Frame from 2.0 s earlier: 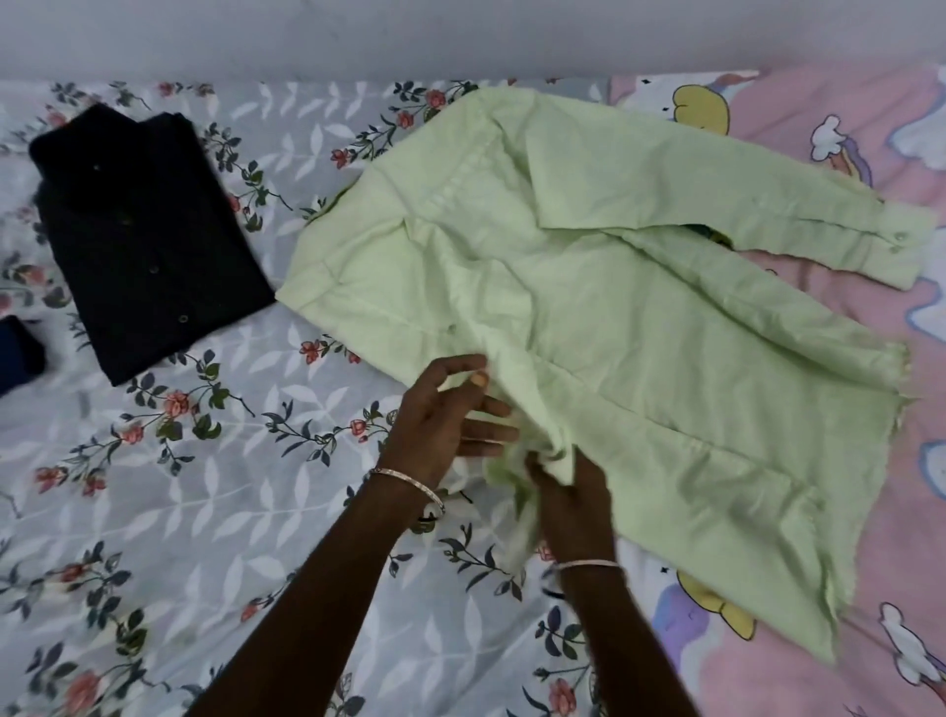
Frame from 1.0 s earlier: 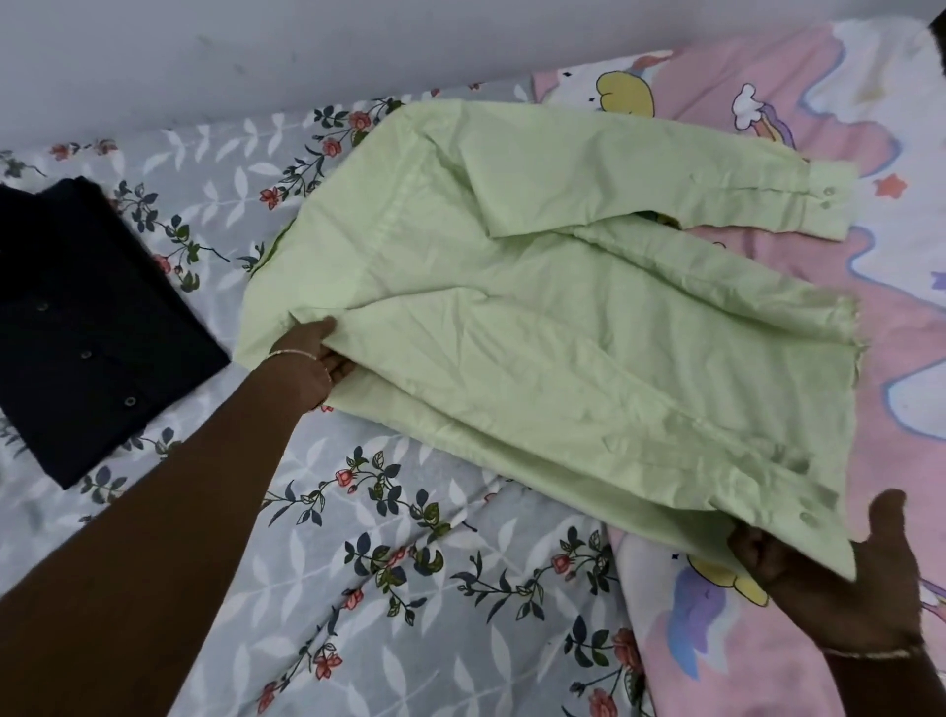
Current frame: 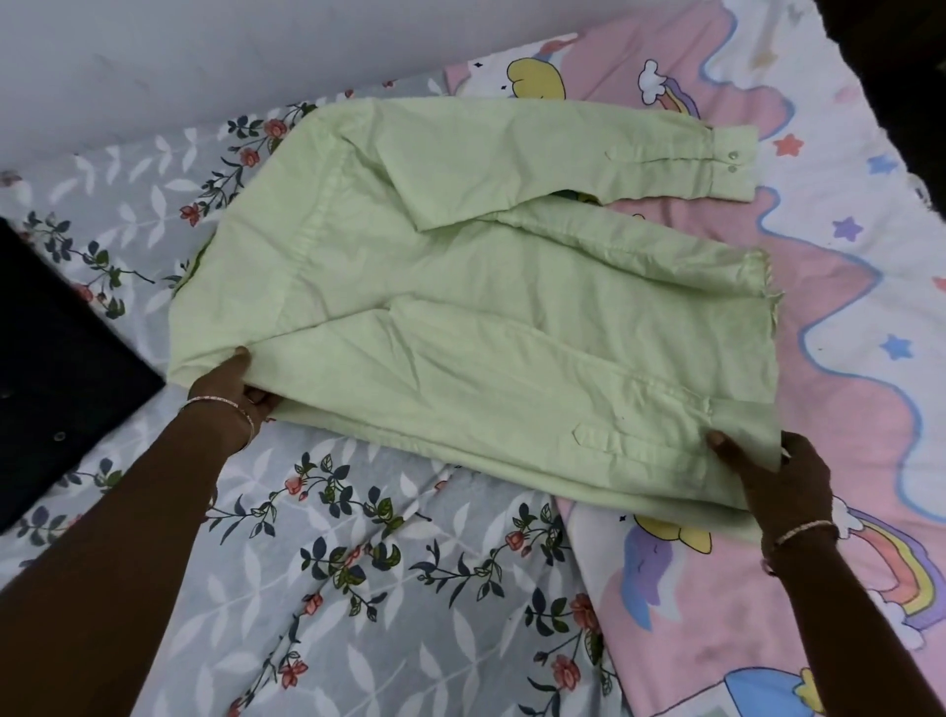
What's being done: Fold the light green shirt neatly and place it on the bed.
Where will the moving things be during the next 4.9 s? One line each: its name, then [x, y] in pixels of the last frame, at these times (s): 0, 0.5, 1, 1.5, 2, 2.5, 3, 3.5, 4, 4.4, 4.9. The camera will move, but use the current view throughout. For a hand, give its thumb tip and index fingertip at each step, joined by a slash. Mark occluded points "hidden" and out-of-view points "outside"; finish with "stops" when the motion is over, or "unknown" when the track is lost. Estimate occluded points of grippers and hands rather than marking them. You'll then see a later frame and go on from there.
light green shirt: [495, 303] [485, 303] [490, 293] [487, 284] [498, 271] [496, 295] [503, 292] [510, 300] [504, 312] [485, 283] [469, 291]
left hand: [252, 342]/[254, 350] [247, 361]/[205, 372] [344, 394]/[312, 342] [296, 376]/[271, 328] [375, 382]/[361, 340] [494, 334]/[482, 306] [564, 328]/[543, 307] [488, 277]/[460, 254] [472, 296]/[418, 272] [425, 226]/[419, 255] [150, 234]/[233, 236]
right hand: [706, 438]/[743, 436] [477, 356]/[466, 342] [413, 316]/[371, 305] [416, 286]/[448, 306] [472, 309]/[474, 294] [670, 290]/[689, 229] [710, 286]/[715, 258] [632, 269]/[630, 265] [550, 130]/[561, 139] [514, 105]/[526, 94] [279, 413]/[273, 420]

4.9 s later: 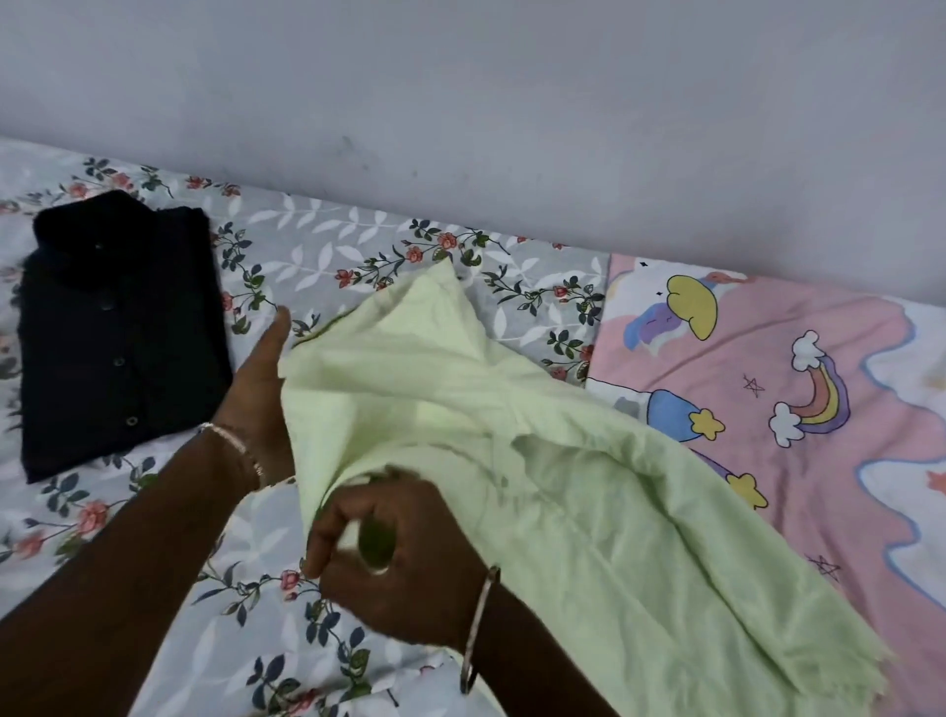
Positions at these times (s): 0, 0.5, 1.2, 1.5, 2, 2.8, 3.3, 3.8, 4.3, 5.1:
light green shirt: [562, 517] [525, 544] [522, 512] [527, 510] [535, 530] [515, 526] [527, 530] [524, 531] [538, 523] [527, 536]
left hand: [311, 324]/[373, 342] [275, 490]/[311, 458] [575, 531]/[577, 521] [573, 463]/[576, 478] [530, 483]/[529, 492] [587, 558]/[584, 503] [566, 523]/[570, 473] [433, 283]/[387, 286] [401, 296]/[398, 292] [319, 455]/[291, 465]
right hand: [325, 565]/[318, 573] [344, 628]/[313, 616] [740, 631]/[735, 640] [775, 609]/[778, 630] outside [786, 607]/[801, 591] [847, 682]/[883, 656] [494, 506]/[559, 432] [481, 515]/[562, 436] [478, 509]/[558, 434]

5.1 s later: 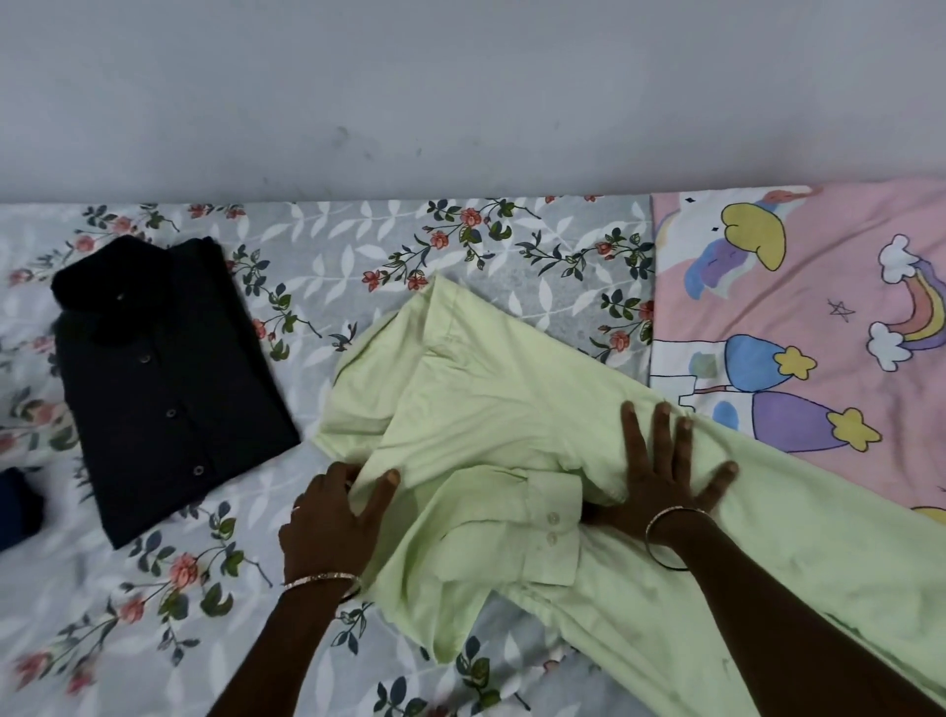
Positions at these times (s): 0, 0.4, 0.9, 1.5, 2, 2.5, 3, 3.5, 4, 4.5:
light green shirt: [628, 517] [638, 560] [644, 584] [646, 572] [671, 588] [664, 552] [653, 534] [664, 544] [653, 528] [646, 525]
left hand: [392, 471]/[365, 484] [372, 509]/[365, 500] [382, 523]/[382, 473] [404, 523]/[433, 514] [410, 441]/[425, 421] [448, 373]/[468, 343] [450, 346]/[471, 310] [558, 485]/[546, 437] [544, 481]/[539, 489] [554, 494]/[555, 505]
right hand: [566, 496]/[635, 402] [574, 520]/[602, 440] [451, 526]/[461, 472] [471, 554]/[458, 511] [686, 566]/[699, 601] [921, 589]/[912, 618] [892, 516]/[939, 571] outside [711, 493]/[702, 473] [537, 423]/[542, 386]

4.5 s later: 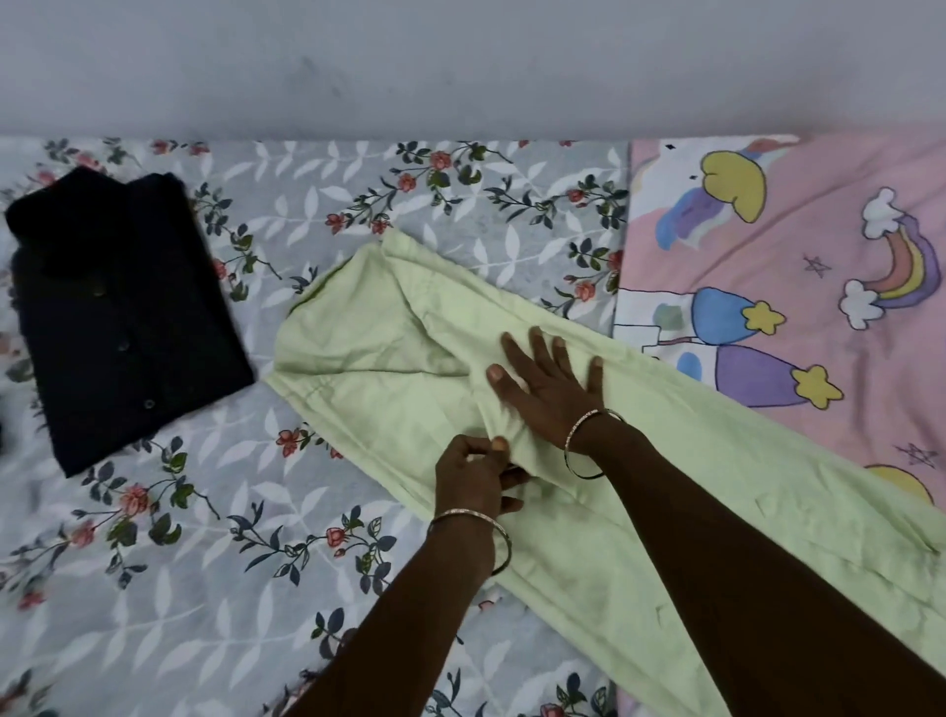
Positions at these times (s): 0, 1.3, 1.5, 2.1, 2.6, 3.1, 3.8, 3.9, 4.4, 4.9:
light green shirt: [591, 473] [521, 454] [520, 444] [501, 438] [518, 437] [521, 432] [515, 434] [522, 433] [537, 444] [546, 444]
left hand: [501, 440]/[499, 449] [288, 384]/[282, 375] [291, 379]/[292, 368] [296, 363]/[303, 361] [308, 377]/[306, 363] [316, 388]/[310, 371] [311, 365]/[302, 360] [312, 364]/[300, 358] [308, 370]/[298, 363] [423, 359]/[415, 378]
right hand: [490, 369]/[501, 335] [395, 265]/[414, 266] [398, 252]/[405, 237] [419, 211]/[428, 212] [418, 221]/[419, 217] [439, 211]/[428, 205] [452, 339]/[477, 317] [467, 350]/[477, 328] [433, 354]/[439, 333] [458, 448]/[517, 381]

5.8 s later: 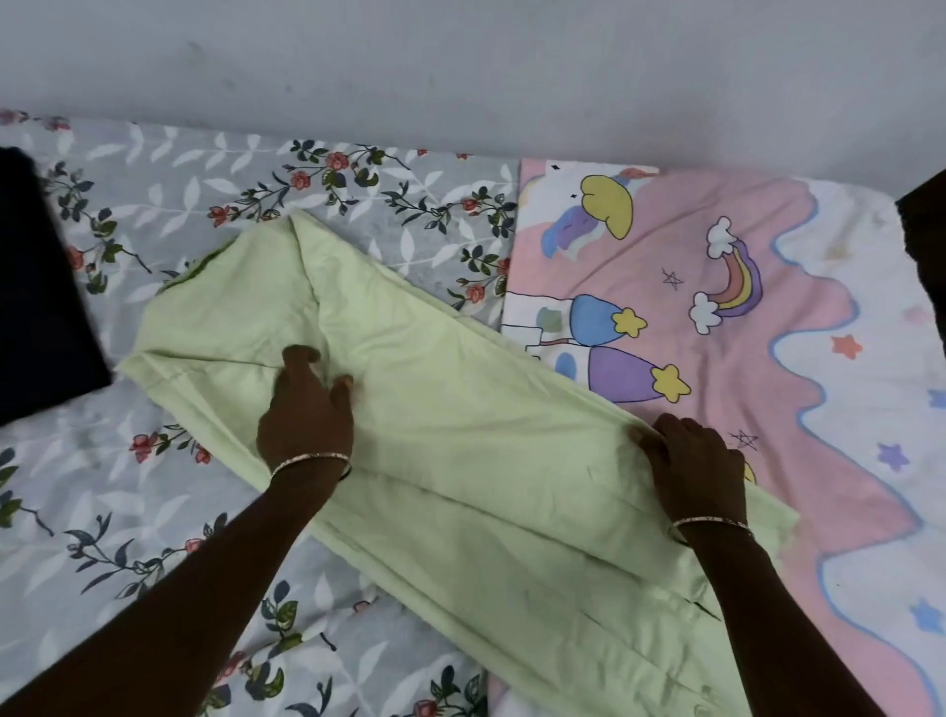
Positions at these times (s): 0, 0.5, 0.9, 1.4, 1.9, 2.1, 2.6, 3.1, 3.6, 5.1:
light green shirt: [466, 451] [475, 465] [477, 473] [481, 469] [486, 466] [501, 481] [539, 502] [418, 416] [344, 395] [318, 388]
left hand: [349, 376]/[324, 360] [551, 523]/[531, 434] [562, 546]/[568, 478] [559, 536]/[567, 480] [550, 531]/[571, 487] [563, 553]/[582, 502] [532, 470]/[527, 424] [405, 441]/[459, 463] [184, 494]/[261, 500] [211, 356]/[230, 339]
right hand: [634, 431]/[656, 451] [693, 457]/[718, 470] [756, 521]/[785, 542] [719, 588]/[742, 567] [731, 577]/[752, 556] [765, 618]/[785, 588] [860, 631]/[887, 588] [550, 289]/[594, 256] [246, 245]/[294, 222] [241, 312]/[301, 283]

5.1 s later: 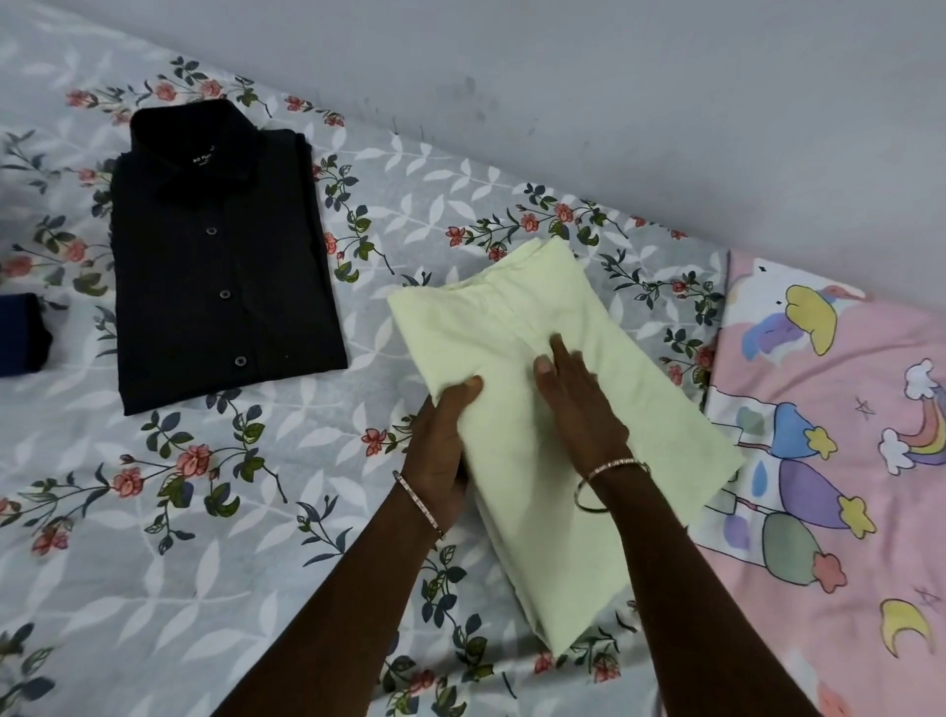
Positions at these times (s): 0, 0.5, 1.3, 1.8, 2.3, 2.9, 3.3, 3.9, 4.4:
light green shirt: [554, 436] [530, 332] [461, 415] [449, 415] [449, 406] stops
folded black shirt: [222, 259] [222, 259] [222, 259] [222, 259] [222, 259] [222, 259] [222, 259] [285, 288] [273, 304]
left hand: [484, 385]/[491, 370] [720, 291]/[674, 235] [370, 419]/[339, 393] [451, 492]/[449, 430] [457, 508]/[449, 442] [319, 538]/[259, 506] [146, 411]/[111, 398] [142, 257]/[137, 281] [120, 235]/[150, 239]

